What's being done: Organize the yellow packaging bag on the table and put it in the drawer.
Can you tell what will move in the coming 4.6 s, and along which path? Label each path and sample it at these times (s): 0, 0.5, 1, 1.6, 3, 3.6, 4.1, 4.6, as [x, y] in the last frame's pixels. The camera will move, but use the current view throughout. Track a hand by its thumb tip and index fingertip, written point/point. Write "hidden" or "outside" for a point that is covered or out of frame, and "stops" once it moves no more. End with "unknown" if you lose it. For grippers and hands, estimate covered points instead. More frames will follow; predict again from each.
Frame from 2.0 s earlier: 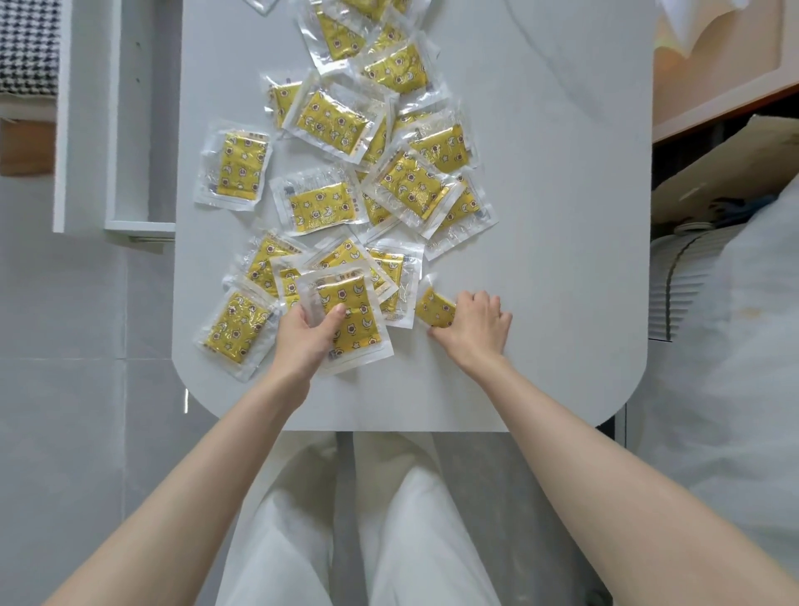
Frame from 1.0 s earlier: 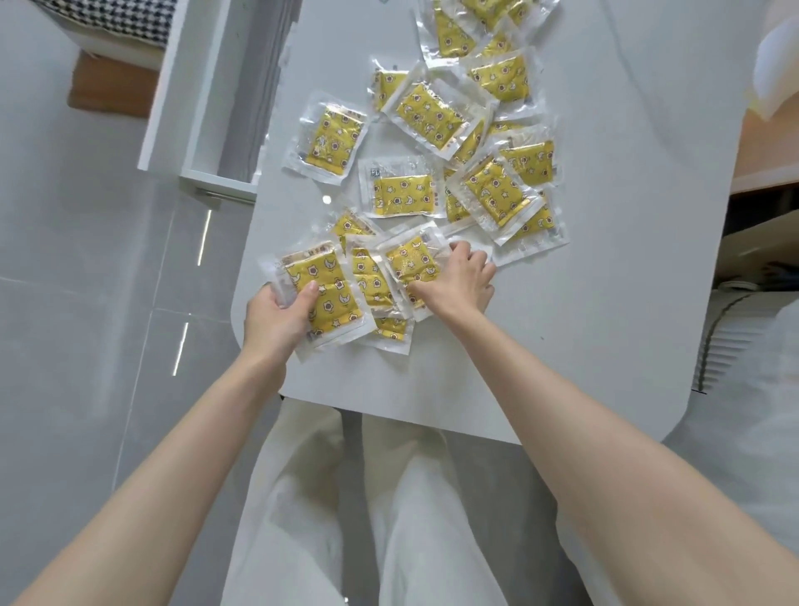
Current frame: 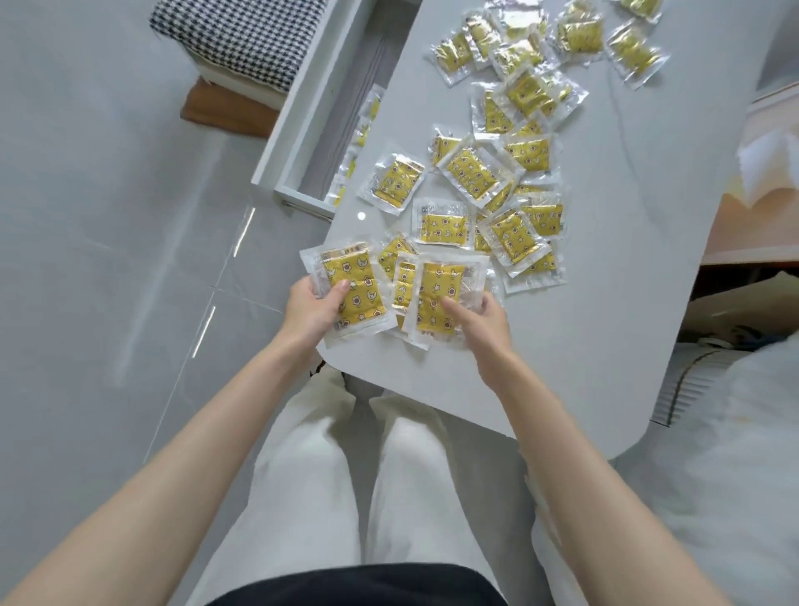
yellow packet stack: [353, 286] [159, 217] outside outside outside outside outside [380, 56]
yellow packet stack: [439, 299] [308, 223] [70, 69] outside outside [338, 35] [354, 47] [363, 94]
left hand: [345, 280]/[350, 274] [127, 209]/[132, 199] outside outside outside outside outside [386, 40]/[392, 47]
right hand: [442, 296]/[454, 297] [296, 222]/[321, 215] outside/[52, 50] outside outside outside/[335, 43] [360, 26]/[349, 61] [368, 81]/[365, 121]

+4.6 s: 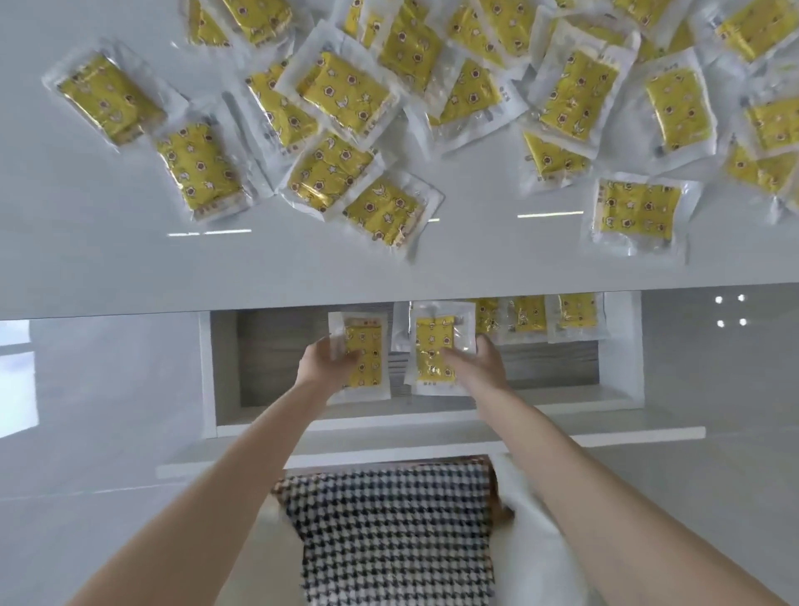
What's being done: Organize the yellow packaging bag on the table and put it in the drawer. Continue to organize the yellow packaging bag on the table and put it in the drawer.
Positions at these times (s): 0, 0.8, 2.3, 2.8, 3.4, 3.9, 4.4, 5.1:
yellow packet stack: [363, 352] [361, 314] [357, 331] stops
yellow packet stack: [434, 349] [405, 310] [408, 329] stops
yellow packet: [383, 210] [383, 210] [383, 210] [383, 210] [373, 232] [438, 210] [401, 249] [397, 235]
yellow packet: [328, 170] [328, 170] [328, 170] [328, 170] [334, 180] [324, 231] [333, 288] [344, 307]
left hand: [358, 348]/[348, 339] [362, 311]/[350, 306] [326, 383]/[333, 346] [312, 268]/[307, 216] [315, 222]/[325, 212] [268, 265]/[269, 261] [315, 311]/[322, 314] [385, 338]/[383, 357]
right hand: [444, 341]/[479, 326] [411, 305]/[439, 286] [418, 355]/[417, 334] [399, 275]/[398, 232] [364, 277]/[388, 249] [418, 275]/[448, 229] [385, 297]/[376, 292] [394, 296]/[379, 258]

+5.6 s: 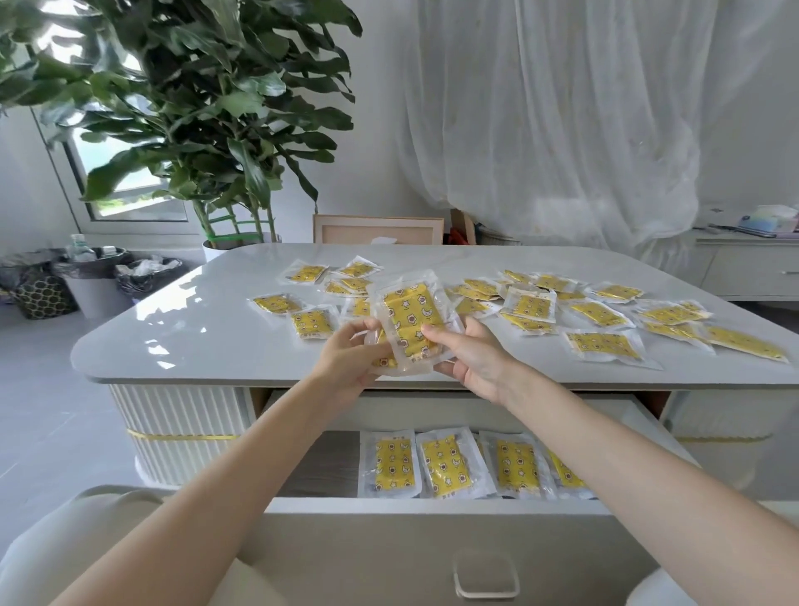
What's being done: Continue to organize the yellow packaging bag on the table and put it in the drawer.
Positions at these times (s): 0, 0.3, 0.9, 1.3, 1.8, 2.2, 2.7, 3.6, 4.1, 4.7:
yellow packet: [415, 320] [436, 368] [425, 448] [432, 441] [530, 440] [522, 453] [558, 453] [565, 453] stops
yellow packet: [393, 347] [418, 397] [426, 482] [437, 475] [517, 468] [495, 465] [509, 458] stops
yellow packet: [312, 322] [312, 322] [307, 329] [330, 346] [444, 436] [397, 467] [347, 465] [354, 469] [353, 459] [353, 459]
left hand: [395, 347]/[382, 330] [388, 346]/[389, 342] [347, 331]/[334, 313] [340, 350]/[346, 338] [452, 424]/[479, 414] [396, 465]/[413, 452] [341, 446]/[341, 429] [393, 505]/[403, 437] [406, 500]/[416, 444] [427, 433]/[427, 423]
right hand: [417, 328]/[437, 318] [444, 382]/[454, 365] [436, 451]/[432, 447] [439, 445]/[436, 440] [537, 447]/[537, 444] [539, 452]/[543, 451] [584, 456]/[576, 454] [510, 504]/[486, 447] [473, 500]/[438, 460] [477, 428]/[463, 416]

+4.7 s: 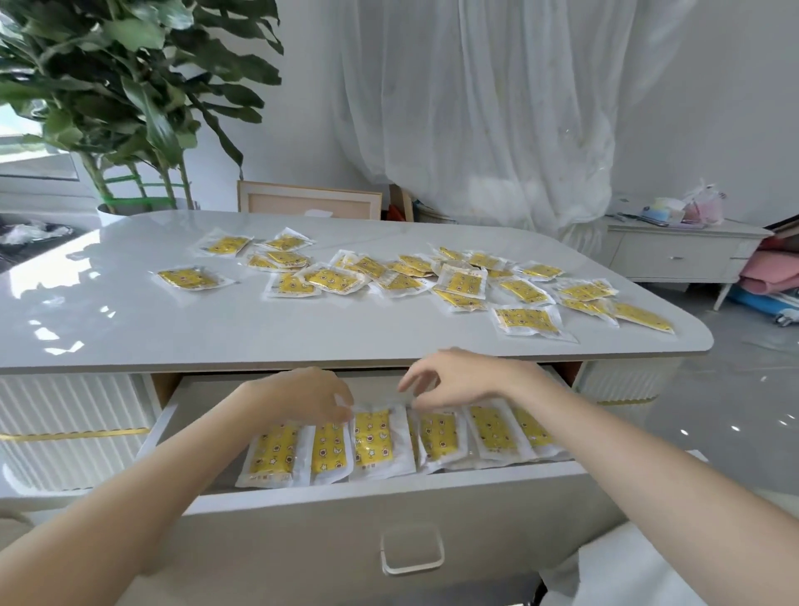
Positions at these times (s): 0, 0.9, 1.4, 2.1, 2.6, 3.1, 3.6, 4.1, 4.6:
yellow packet: [526, 320] [512, 314] [521, 312] [394, 320] [291, 319] [271, 335] [254, 330] [233, 383] [238, 437]
yellow packet: [640, 316] [640, 316] [649, 314] [518, 318] [446, 324] [433, 316] [374, 315] [369, 322] [327, 374]
yellow packet: [586, 306] [586, 306] [578, 305] [439, 321] [372, 316] [372, 316] [349, 331] [321, 350] [285, 374]
left hand: [357, 409]/[358, 399] [537, 320]/[522, 295] [547, 316]/[531, 292] [419, 322]/[404, 299] [296, 318]/[302, 297] [297, 331]/[278, 280] [273, 323]/[263, 301] [253, 370]/[247, 359] [257, 438]/[265, 415]
right hand: [409, 402]/[395, 390] [593, 294]/[580, 282] [578, 307]/[589, 300] [472, 320]/[452, 307] [448, 322]/[450, 295] [427, 323]/[440, 299] [360, 311]/[390, 291] [354, 322]/[385, 291] [323, 381]/[315, 360]

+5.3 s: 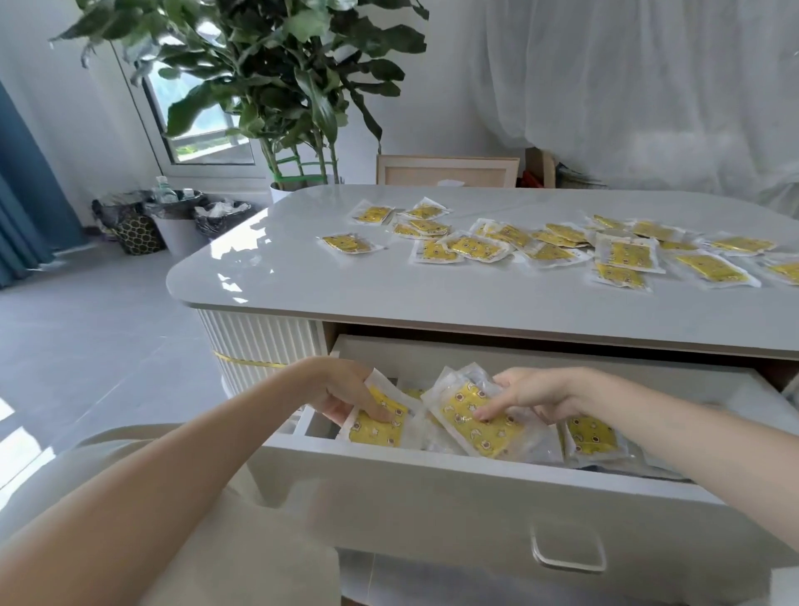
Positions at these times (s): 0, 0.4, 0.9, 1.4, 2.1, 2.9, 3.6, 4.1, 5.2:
yellow packet: [380, 417] [364, 399] [363, 419] stops
yellow packet: [482, 419] [445, 405] [419, 393] [373, 403] stops
yellow packet: [457, 402] [449, 428] [415, 431] [419, 429] [451, 413] stops
yellow packet: [439, 251] [439, 251] [439, 251] [439, 251] [439, 251] [439, 251] [439, 251] [439, 251] [407, 268]
yellow packet: [476, 247] [476, 247] [476, 247] [476, 247] [476, 247] [476, 247] [476, 247] [476, 247] [448, 282]
yellow packet: hidden hidden hidden hidden [548, 254] [548, 254] [548, 254] hidden [508, 292]
yellow packet: [619, 275] [619, 275] [619, 275] [619, 275] [619, 275] [619, 275] [619, 275] hidden [542, 274]
left hand: [390, 422]/[394, 414] [366, 386]/[355, 364] [352, 364]/[375, 356] [335, 429]/[351, 385] [353, 418]/[394, 383] [368, 437]/[398, 383] [400, 398]/[412, 371] [450, 275]/[455, 263] [467, 302]/[453, 272]
right hand: [473, 420]/[468, 416] [444, 403]/[448, 404] [427, 395]/[426, 393] [397, 395]/[400, 392] [457, 395]/[447, 363] [433, 452]/[410, 402] [451, 415]/[434, 391] [541, 275]/[530, 260] [478, 312]/[493, 282]

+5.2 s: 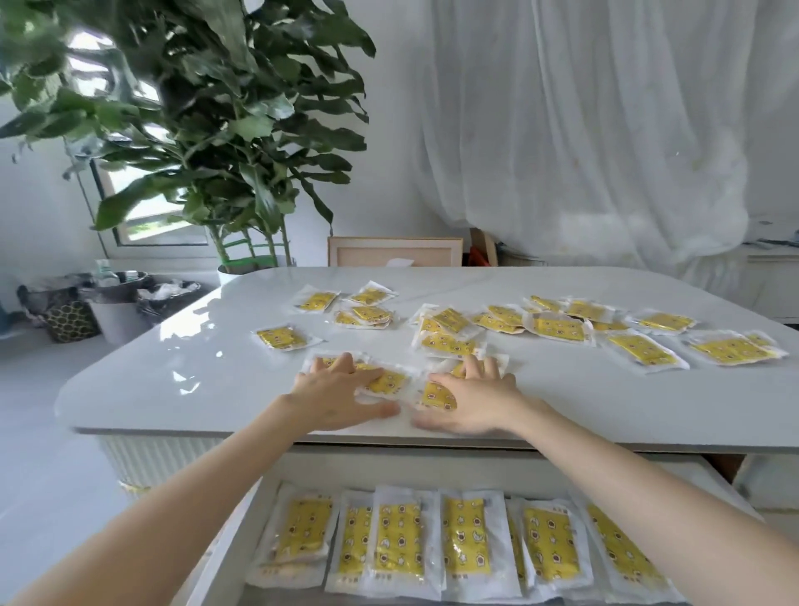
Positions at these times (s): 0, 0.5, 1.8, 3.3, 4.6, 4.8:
yellow packet: [335, 369] [308, 383] [300, 389] [300, 397] [304, 414] [326, 474]
yellow packet: [381, 380] [360, 384] [359, 387] [363, 366] [381, 382] [415, 456]
yellow packet: [439, 394] [426, 406] [426, 406] [426, 406] hidden hidden
yellow packet: [474, 371] [458, 373] hidden hidden hidden hidden
left hand: [398, 406]/[386, 368] [340, 396]/[318, 361] [306, 407]/[274, 365] [320, 348]/[319, 353] [322, 418]/[297, 390] [345, 461]/[326, 428]
right hand: [410, 418]/[429, 377] [440, 381]/[474, 356] [346, 375]/[376, 373] [351, 369]/[366, 341] [369, 389]/[368, 382] [402, 459]/[406, 461]

